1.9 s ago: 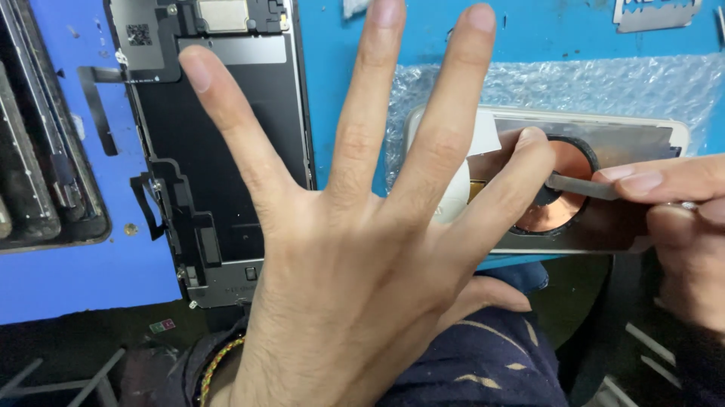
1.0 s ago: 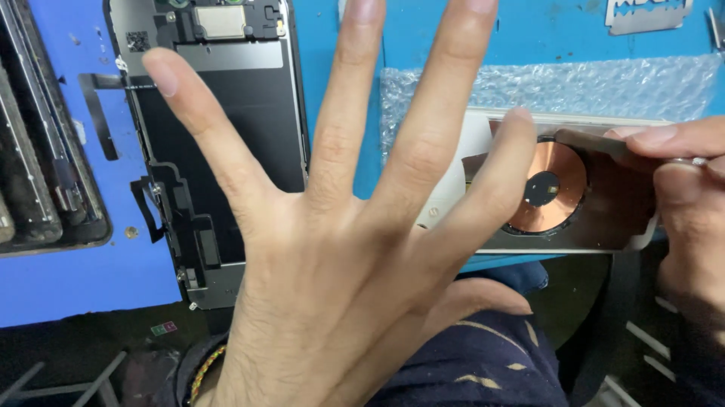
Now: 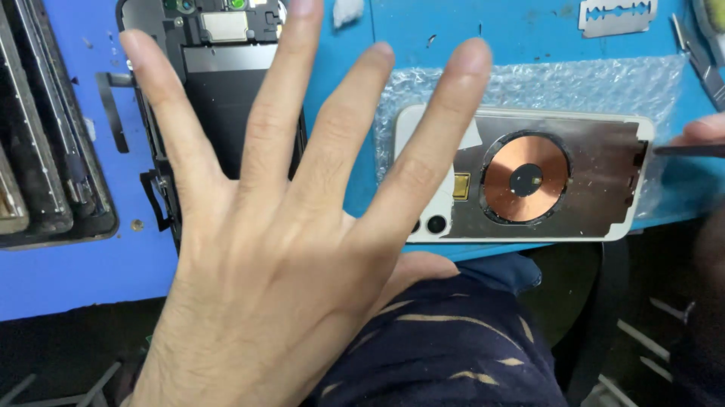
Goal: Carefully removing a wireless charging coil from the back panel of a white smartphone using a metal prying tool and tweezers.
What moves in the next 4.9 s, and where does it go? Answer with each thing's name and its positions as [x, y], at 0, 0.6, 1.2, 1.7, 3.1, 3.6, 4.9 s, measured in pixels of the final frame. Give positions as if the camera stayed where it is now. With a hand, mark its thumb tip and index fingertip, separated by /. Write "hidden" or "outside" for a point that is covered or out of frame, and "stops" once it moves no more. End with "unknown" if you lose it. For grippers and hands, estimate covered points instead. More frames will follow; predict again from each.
flat metal prying tool: [702, 150] [673, 95] outside outside stops
black curved tweezers: hidden hidden hidden hidden outside outside [598, 138]
white smartphone with exposed copper coil: [521, 176] [521, 176] [521, 176] [521, 176] [521, 176] [491, 154] [495, 146]
left hand: [451, 284]/[472, 76] [468, 276]/[460, 78] [488, 271]/[524, 65] [476, 260]/[508, 90] [463, 315]/[512, 158] [454, 247]/[443, 86] [406, 179]/[418, 96]
right hand: outside/[686, 135] [712, 138]/outside outside outside outside outside [621, 131]/[631, 125]

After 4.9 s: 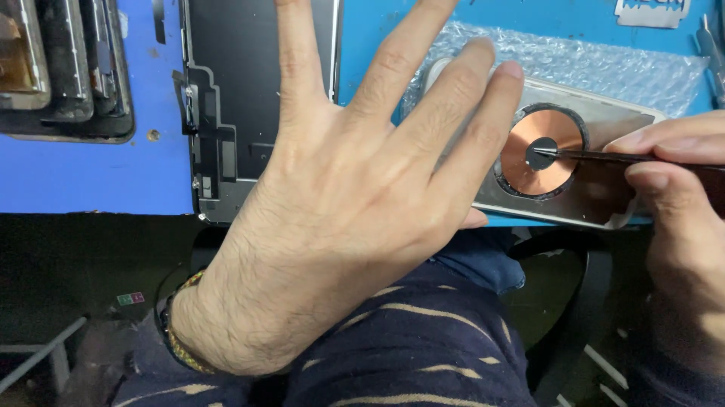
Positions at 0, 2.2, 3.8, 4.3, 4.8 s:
black curved tweezers: [640, 158] outside outside stops
white smartphone with exposed copper coil: [537, 150] [556, 161] stops
left hand: [446, 167]/[480, 80] [487, 233]/[518, 76] [484, 244]/[525, 91] [498, 238]/[542, 76] [498, 248]/[547, 91]
right hand: [649, 164]/[660, 160] outside unknown

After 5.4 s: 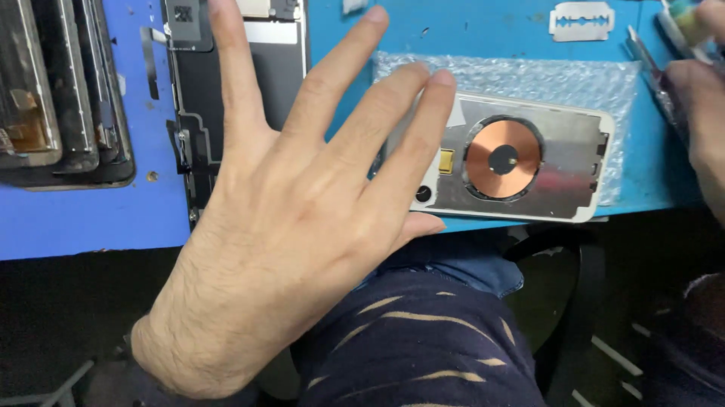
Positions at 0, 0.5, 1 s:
left hand: [444, 230]/[434, 86] [430, 219]/[430, 80] [438, 230]/[455, 104]

